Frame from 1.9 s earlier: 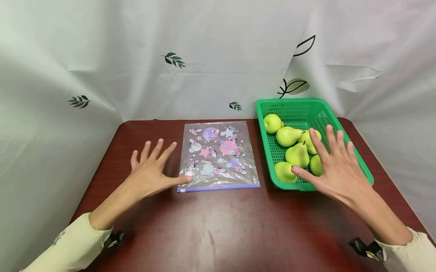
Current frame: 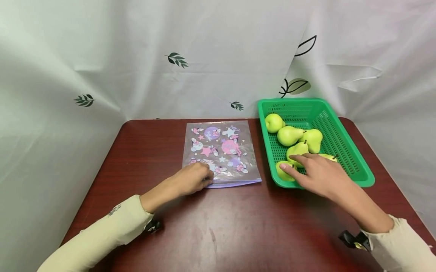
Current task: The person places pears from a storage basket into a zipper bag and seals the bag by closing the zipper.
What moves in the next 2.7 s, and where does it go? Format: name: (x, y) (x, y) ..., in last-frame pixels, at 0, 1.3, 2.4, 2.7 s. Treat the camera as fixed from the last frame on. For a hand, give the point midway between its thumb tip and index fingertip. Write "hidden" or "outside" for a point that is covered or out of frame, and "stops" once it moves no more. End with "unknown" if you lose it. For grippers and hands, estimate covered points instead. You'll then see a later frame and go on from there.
green pear: (285, 171) (287, 171) (298, 138) (289, 109)
left hand: (206, 184) (207, 158) (234, 130) (242, 132)
right hand: (284, 162) (284, 172) (300, 135) (295, 109)

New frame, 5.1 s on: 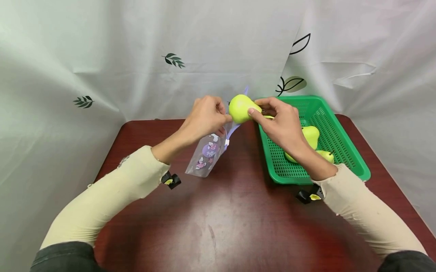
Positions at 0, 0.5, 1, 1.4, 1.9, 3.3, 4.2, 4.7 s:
clear printed zipper bag: (213, 147) (211, 142) (220, 138) stops
green pear: (243, 109) (246, 104) (232, 126) (221, 141) stops
green pear: (291, 155) (291, 155) (291, 155) (291, 155) (291, 155) (297, 152) (282, 132) (267, 114)
left hand: (224, 117) (216, 123) (221, 125) (215, 119) (209, 114) (216, 116) stops
right hand: (249, 106) (252, 101) (243, 107) (269, 103) (292, 120) (295, 148) (282, 128) (269, 112)

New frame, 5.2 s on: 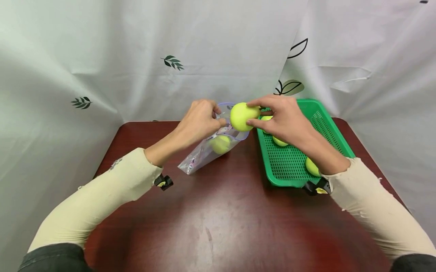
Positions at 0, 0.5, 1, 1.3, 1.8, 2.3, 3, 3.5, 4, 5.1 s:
green pear: (244, 116) (228, 136) stops
green pear: (314, 166) (314, 166) (314, 166) (314, 166) (314, 166) (314, 166) (317, 163) (316, 154) (304, 133) (260, 118)
left hand: (219, 118) (219, 117) (217, 116) (218, 117) (219, 117) (215, 116) (215, 116) (215, 116) (216, 116) (209, 120)
right hand: (246, 114) (237, 118) (252, 121) (265, 124) (285, 135) (304, 146) (319, 163) (320, 152) (307, 133) (266, 121)

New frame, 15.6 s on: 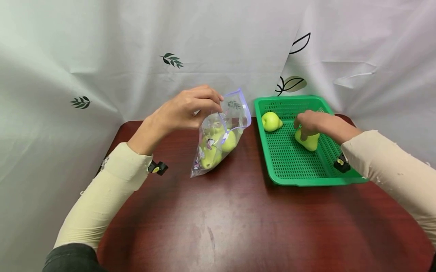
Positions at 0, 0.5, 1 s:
green pear: (308, 139) (310, 139) (300, 130)

